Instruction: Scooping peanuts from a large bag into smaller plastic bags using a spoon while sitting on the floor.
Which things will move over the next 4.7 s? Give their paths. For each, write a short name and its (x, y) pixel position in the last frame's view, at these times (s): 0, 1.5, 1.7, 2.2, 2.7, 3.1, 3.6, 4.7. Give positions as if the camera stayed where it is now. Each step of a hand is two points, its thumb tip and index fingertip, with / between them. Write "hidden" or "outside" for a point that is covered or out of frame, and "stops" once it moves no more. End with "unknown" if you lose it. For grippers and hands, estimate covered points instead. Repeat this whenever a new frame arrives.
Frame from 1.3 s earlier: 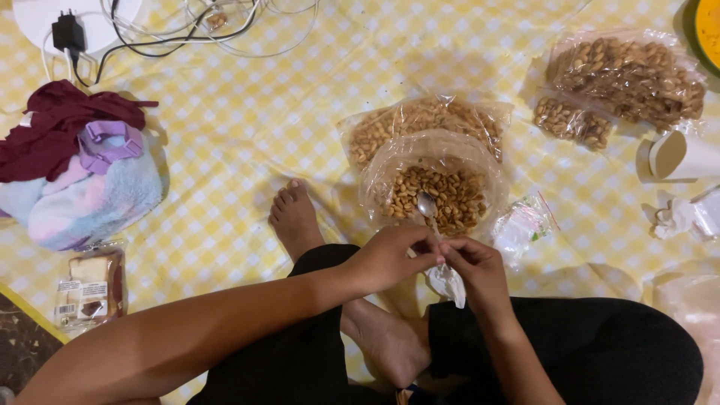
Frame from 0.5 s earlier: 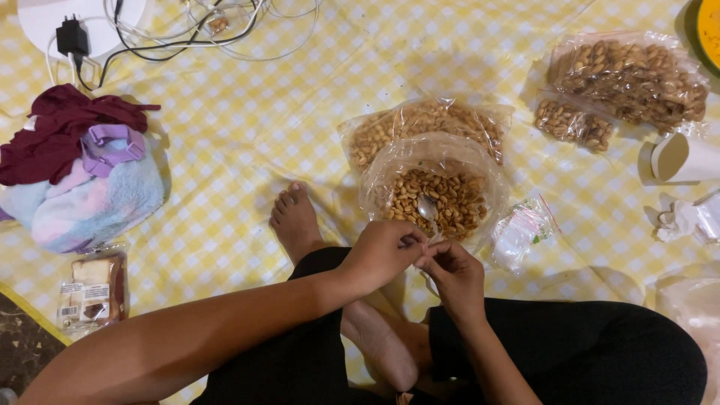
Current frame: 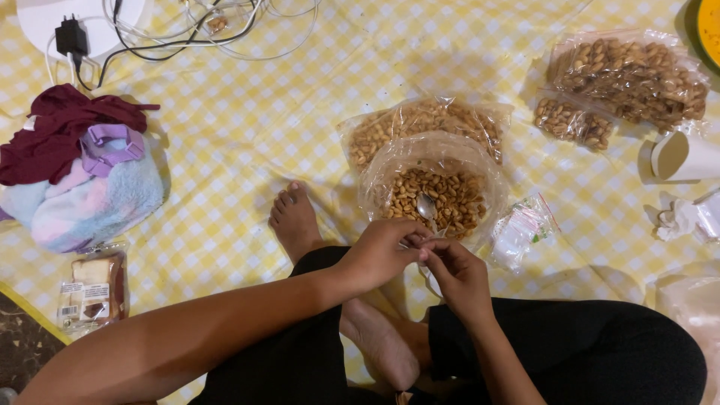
metal spoon: (431, 219) (431, 219) (431, 219) (431, 219) (431, 219) (436, 231) (456, 224) (455, 219)
small clear zip bag: (424, 250) (428, 245) (422, 244) (435, 256) (439, 248) (413, 236) (407, 237) (407, 235)
left hand: (421, 257)/(431, 237) (423, 254)/(417, 243) (415, 255)/(414, 229) (426, 265)/(439, 240) (435, 253)/(441, 231) (417, 245)/(414, 218) (415, 252)/(409, 224) (413, 247)/(407, 217)
right hand: (423, 254)/(421, 250) (432, 257)/(434, 260) (429, 261)/(430, 250) (437, 257)/(440, 241) (450, 241)/(450, 241) (434, 260)/(451, 245) (469, 224)/(465, 224) (476, 231)/(464, 225)

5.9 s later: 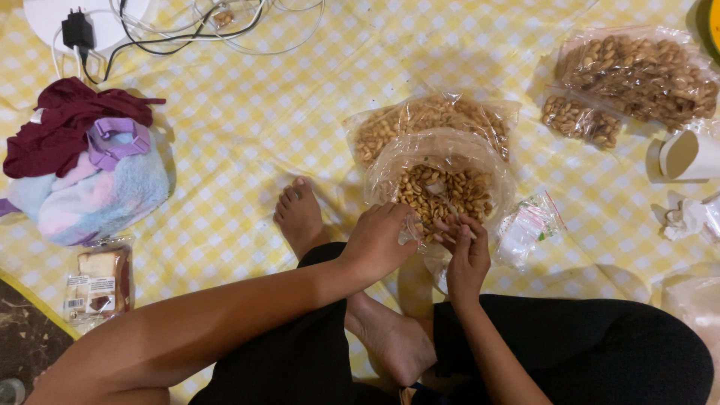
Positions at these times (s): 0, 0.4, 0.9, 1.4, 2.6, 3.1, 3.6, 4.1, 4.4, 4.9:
metal spoon: (451, 208) (452, 212) (466, 234) (443, 246) (458, 207) (456, 207) (458, 204) (459, 205) (476, 226) (451, 245)
left hand: (415, 246)/(411, 214) (415, 242)/(409, 211) (412, 234)/(410, 200) (424, 244)/(435, 212) (422, 236)/(420, 201) (422, 234)/(422, 199) (422, 235)/(420, 200) (419, 234)/(420, 199) (415, 233)/(415, 198) (419, 236)/(424, 202)
right hand: (469, 230)/(460, 217) (483, 230)/(468, 222) (525, 255)/(500, 250) (460, 264)/(456, 257) (484, 222)/(471, 214) (480, 224)/(468, 217) (474, 222)/(466, 217) (487, 227)/(474, 218) (522, 246)/(502, 241) (476, 270)/(469, 269)

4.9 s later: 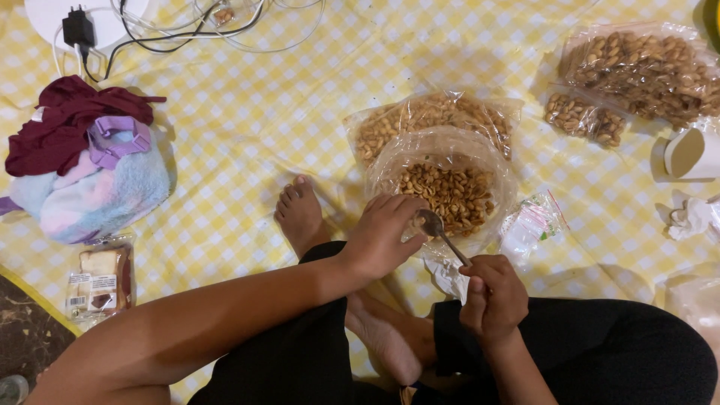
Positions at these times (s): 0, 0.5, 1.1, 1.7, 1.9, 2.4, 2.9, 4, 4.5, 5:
metal spoon: (451, 245) (462, 205) (446, 204) (439, 210) (441, 207) (465, 225) (443, 244) (508, 247) stops
small clear zip bag: (414, 225) (399, 218) (399, 216) (398, 216) (398, 216) (401, 218) (420, 241) (442, 228) (446, 238) (448, 236)
left hand: (419, 236)/(425, 202) (410, 226)/(406, 200) (410, 229)/(400, 207) (408, 229)/(400, 205) (408, 230)/(400, 202) (407, 230)/(409, 199) (430, 250)/(442, 219) (431, 242)/(437, 203) (434, 235)/(442, 214) (433, 235)/(443, 220)
right hand: (477, 271)/(470, 269) (487, 221)/(477, 214) (467, 220)/(458, 211) (469, 220)/(455, 212) (475, 221)/(461, 213) (524, 241)/(496, 234) (468, 255)/(459, 246) (535, 252)/(521, 243) (535, 250)/(517, 246) (540, 251)/(524, 245)

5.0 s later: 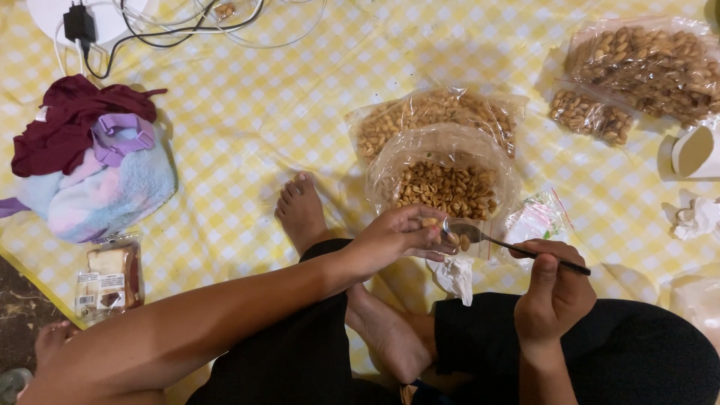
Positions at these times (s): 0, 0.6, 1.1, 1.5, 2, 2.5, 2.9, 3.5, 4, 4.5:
metal spoon: (515, 249) (516, 244) (512, 247) (524, 254) (511, 252) (511, 258) (519, 255) (529, 262) stops
left hand: (436, 235)/(447, 219) (439, 246)/(447, 228) (438, 247)/(447, 225) (435, 235)/(442, 229) (438, 236)/(443, 236) (439, 236)/(443, 238) (440, 245)/(445, 234) (437, 243)/(442, 224) stops
right hand: (547, 253)/(531, 246) (549, 251)/(535, 242) (544, 250)/(529, 244) (552, 261)/(544, 251) (541, 253)/(529, 247) (541, 258)/(529, 254) (553, 256)/(539, 252) (567, 262)/(551, 258) stops

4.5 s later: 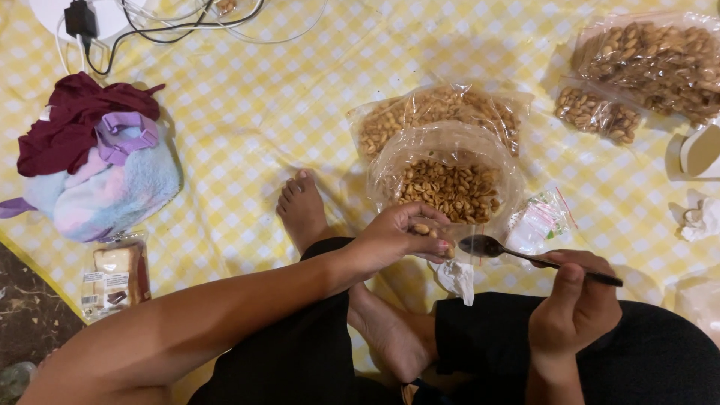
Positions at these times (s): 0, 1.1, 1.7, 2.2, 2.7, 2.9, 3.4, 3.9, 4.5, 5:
metal spoon: (534, 259) (522, 261) (520, 257) (539, 246) (504, 227) (496, 233) (503, 232) (513, 229) (531, 247) (529, 247)
small clear zip bag: (446, 240) (448, 243) (441, 236) (438, 229) (427, 210) (427, 209) (423, 204) (423, 210) (430, 218) (430, 218)
left hand: (443, 246)/(449, 226) (441, 250)/(451, 226) (441, 245)/(447, 221) (436, 241)/(442, 218) (423, 214)/(421, 202) (423, 214)/(421, 201) (420, 214)/(417, 185) (426, 229)/(423, 188) (428, 238)/(437, 200) (426, 235)/(438, 198)
right hand: (573, 260)/(556, 255) (556, 266)/(546, 260) (550, 264)/(545, 256) (574, 251)/(572, 243) (517, 220)/(518, 222) (507, 232)/(512, 235) (525, 241)/(521, 241) (543, 236)/(541, 237) (574, 258)/(574, 259) (571, 259)/(571, 260)

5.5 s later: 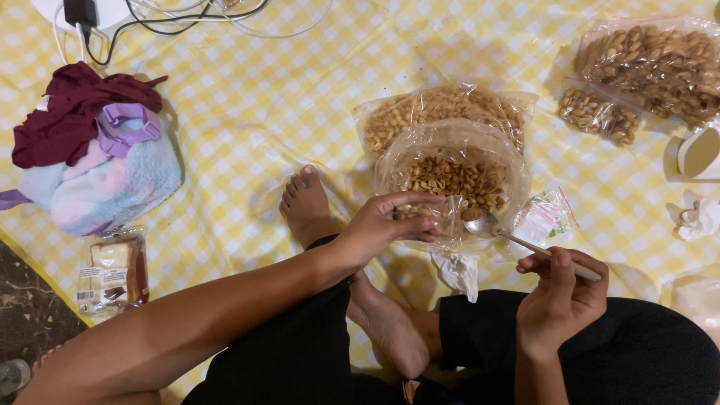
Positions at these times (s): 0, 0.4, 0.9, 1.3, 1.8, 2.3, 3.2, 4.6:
metal spoon: (526, 244) (524, 246) (494, 247) (505, 253) (520, 266) (516, 265) (509, 264) (512, 269)
small clear zip bag: (433, 217) (440, 219) (438, 220) (440, 226) (444, 233) (446, 239) (447, 240) (449, 247)
left hand: (430, 224)/(442, 200) (427, 221)/(442, 204) (431, 233)/(432, 187) (431, 232)/(434, 225) (433, 239)/(439, 230) (435, 243)/(445, 236) stops
right hand: (567, 254)/(568, 254) (562, 254)/(562, 253) (514, 262)/(524, 258) (522, 268)/(536, 264) (556, 275)/(563, 274) (547, 277)/(554, 276) (539, 278)/(547, 277) (548, 280)/(547, 276)

